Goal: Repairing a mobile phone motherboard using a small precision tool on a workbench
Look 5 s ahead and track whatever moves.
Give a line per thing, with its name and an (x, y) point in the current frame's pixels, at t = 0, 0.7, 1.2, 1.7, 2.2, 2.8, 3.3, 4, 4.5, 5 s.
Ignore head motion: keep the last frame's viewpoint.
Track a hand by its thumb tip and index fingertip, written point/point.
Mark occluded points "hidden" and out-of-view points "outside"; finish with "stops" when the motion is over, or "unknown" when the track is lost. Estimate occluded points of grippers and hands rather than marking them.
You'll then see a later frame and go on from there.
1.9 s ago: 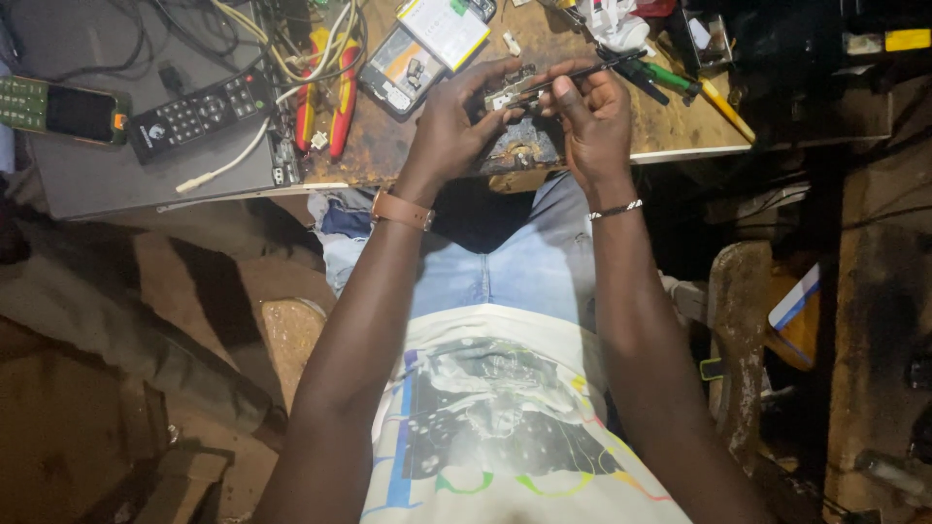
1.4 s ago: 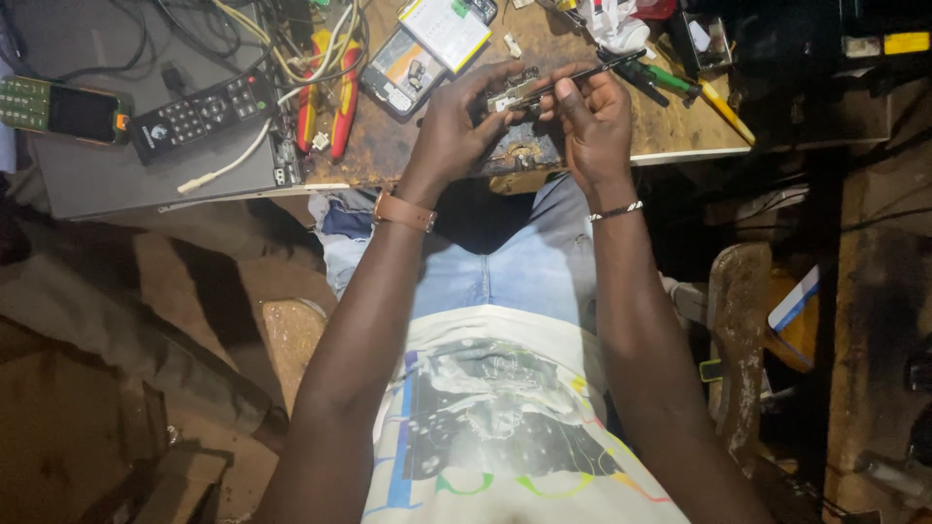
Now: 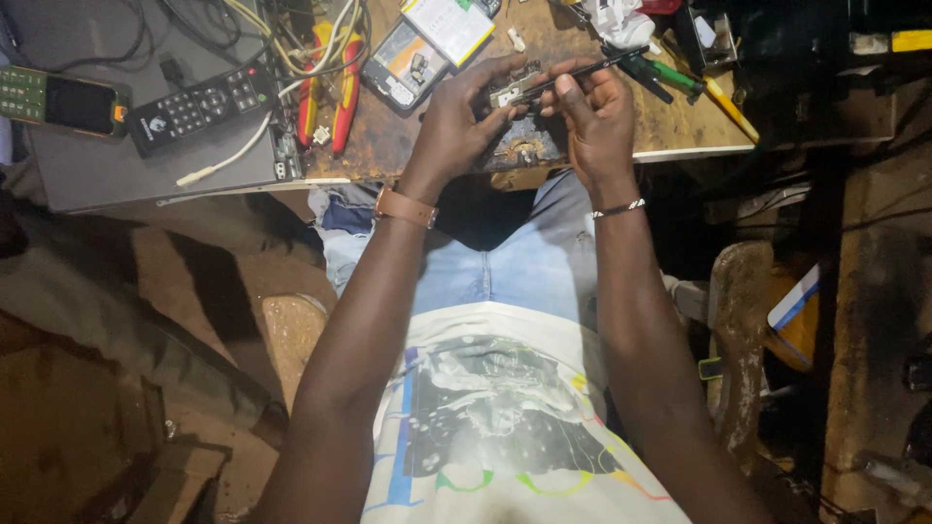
small phone motherboard: (518, 90) (519, 90) (520, 92) (521, 93) (516, 89) (511, 79) stops
black precision tweezers: (585, 70) (583, 72) (584, 74) (585, 71) (602, 69) stops
left hand: (512, 110)/(523, 58) (513, 112)/(525, 61) (515, 114)/(526, 60) (519, 117)/(528, 60) (527, 110)/(524, 59) (503, 89)/(514, 53) (487, 78)/(507, 58) (490, 99)/(508, 51) (512, 103)/(506, 41) (400, 133)/(510, 48)
right hand: (556, 78)/(557, 71) (554, 79)/(554, 77) (555, 81)/(555, 78) (557, 82)/(556, 79) (586, 71)/(591, 68) stops

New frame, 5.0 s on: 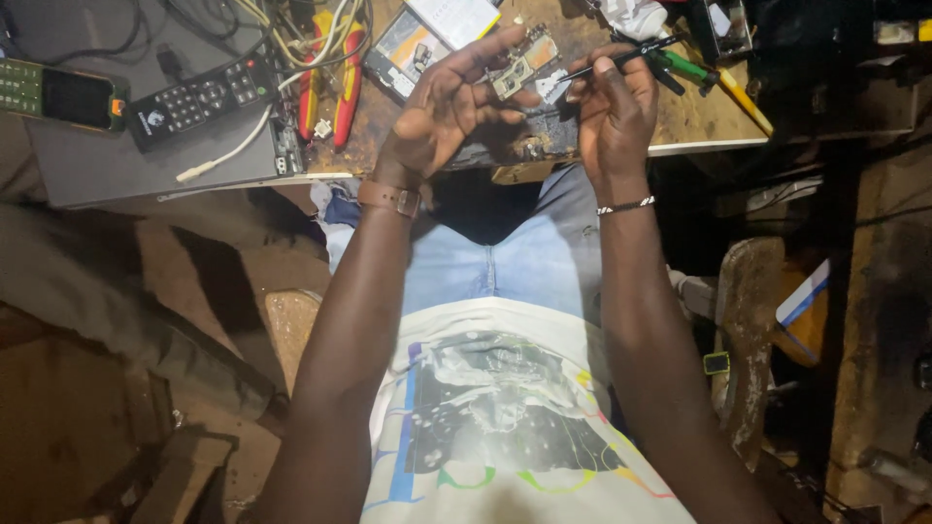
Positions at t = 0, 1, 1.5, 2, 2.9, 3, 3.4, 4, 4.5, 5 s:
small phone motherboard: (523, 65) (504, 51) (516, 73) (515, 74) (514, 76) (510, 75) (514, 72) (517, 76) stops
black precision tweezers: (617, 58) (608, 58) (604, 63) (606, 61) (601, 68) (601, 73) (578, 74) stops
left hand: (403, 128)/(516, 38) (517, 103)/(514, 60) (518, 90)/(516, 98) (512, 89)/(513, 106) (505, 80)/(513, 71) (506, 82)/(509, 46) (502, 87)/(510, 43) (504, 92)/(514, 47) (498, 98)/(519, 49) (496, 100)/(518, 50)
right hand: (599, 59)/(601, 61) (600, 52)/(601, 59) (582, 53)/(580, 85) (596, 50)/(593, 60) (616, 56)/(568, 63) (605, 65)/(558, 71) (574, 66)/(556, 71) stops

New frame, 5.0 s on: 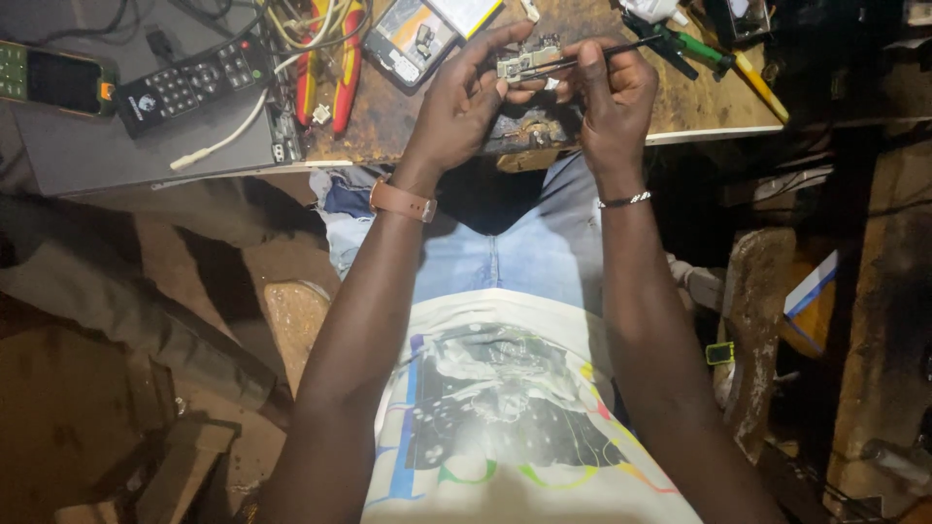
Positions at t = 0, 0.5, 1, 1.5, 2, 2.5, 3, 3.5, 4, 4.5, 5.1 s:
small phone motherboard: (529, 61) (529, 60) (531, 60) (533, 63) (514, 53) (513, 45) (489, 54) stops
black precision tweezers: (591, 57) (591, 54) (596, 52) (597, 55) (609, 51) (636, 50) (601, 39) (597, 58) stops
left hand: (504, 84)/(527, 31) (505, 83)/(527, 30) (506, 82)/(531, 30) (508, 88)/(538, 38) (516, 81)/(511, 19) (506, 70)/(481, 35) (501, 53)/(495, 28) (489, 52)/(485, 22) stops
right hand: (585, 44)/(567, 54) (587, 43)/(564, 53) (592, 43)/(574, 51) (590, 43)/(572, 56) (625, 39)/(596, 44) (638, 45)/(636, 40) (588, 44)/(603, 34) (577, 60)/(589, 52) (569, 60)/(583, 56) (567, 59)/(580, 55) (566, 59)/(577, 51)

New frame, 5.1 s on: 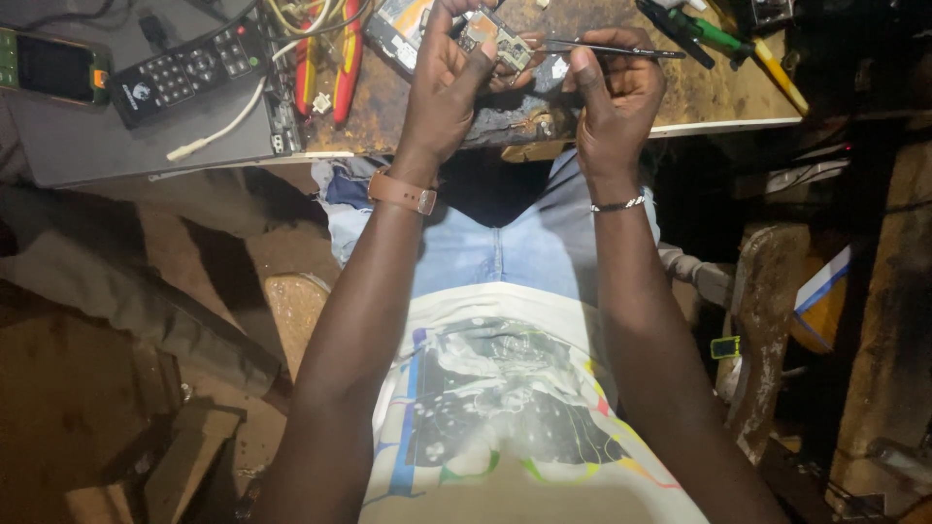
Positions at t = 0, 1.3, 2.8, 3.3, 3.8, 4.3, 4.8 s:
small phone motherboard: (497, 41) (496, 43) (510, 48) stops
black precision tweezers: (612, 49) (608, 49) (629, 56) (583, 36) (582, 36) (573, 37) (568, 37)
left hand: (496, 44)/(486, 8) (496, 46)/(487, 6) (502, 51)/(498, 11) (499, 51)/outside (501, 47)/outside stops
right hand: (576, 49)/(587, 40) (577, 51)/(590, 42) (625, 53)/(609, 67) (533, 58)/(537, 74) (532, 60)/(535, 68) (524, 69)/(531, 71) (530, 72)/(532, 83)

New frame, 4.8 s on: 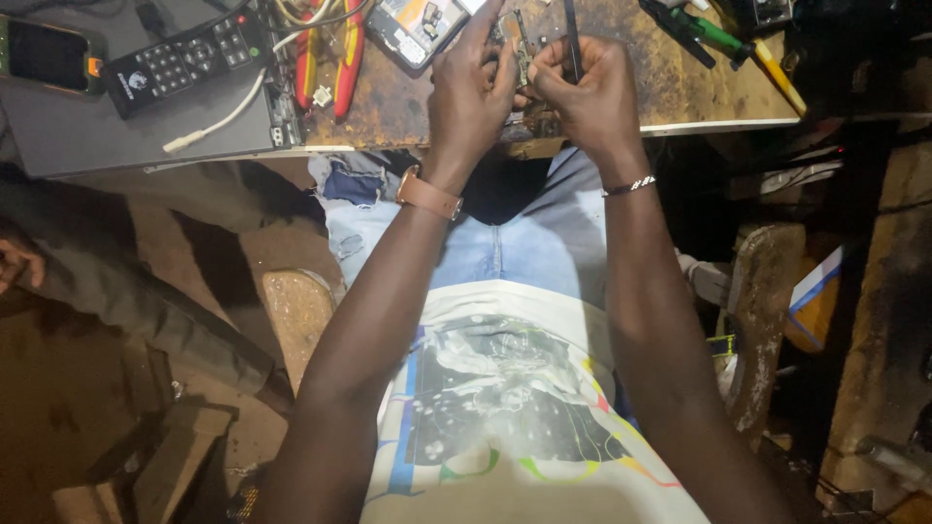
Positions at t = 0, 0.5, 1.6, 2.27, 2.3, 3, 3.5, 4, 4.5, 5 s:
small phone motherboard: (517, 48) (516, 47) (516, 49) (517, 54) (517, 53) (510, 33) stops
black precision tweezers: (572, 32) (572, 31) (614, 31) (603, 31) (602, 30) (594, 28) (593, 31) (603, 28) stops
left hand: (509, 44)/outside (514, 41)/outside (505, 42)/(514, 5) (507, 45)/(516, 9) (507, 46)/(516, 8) (539, 64)/(542, 38) (534, 55)/(536, 54) (544, 60)/(532, 68) (518, 60)/outside (523, 67)/outside
right hand: (534, 67)/(536, 78) (528, 64)/(531, 78) (586, 29)/(583, 44) (562, 42)/(576, 50) (561, 39)/(575, 51) (563, 41)/(556, 56) (561, 43)/(554, 55) (571, 43)/(564, 43) stops

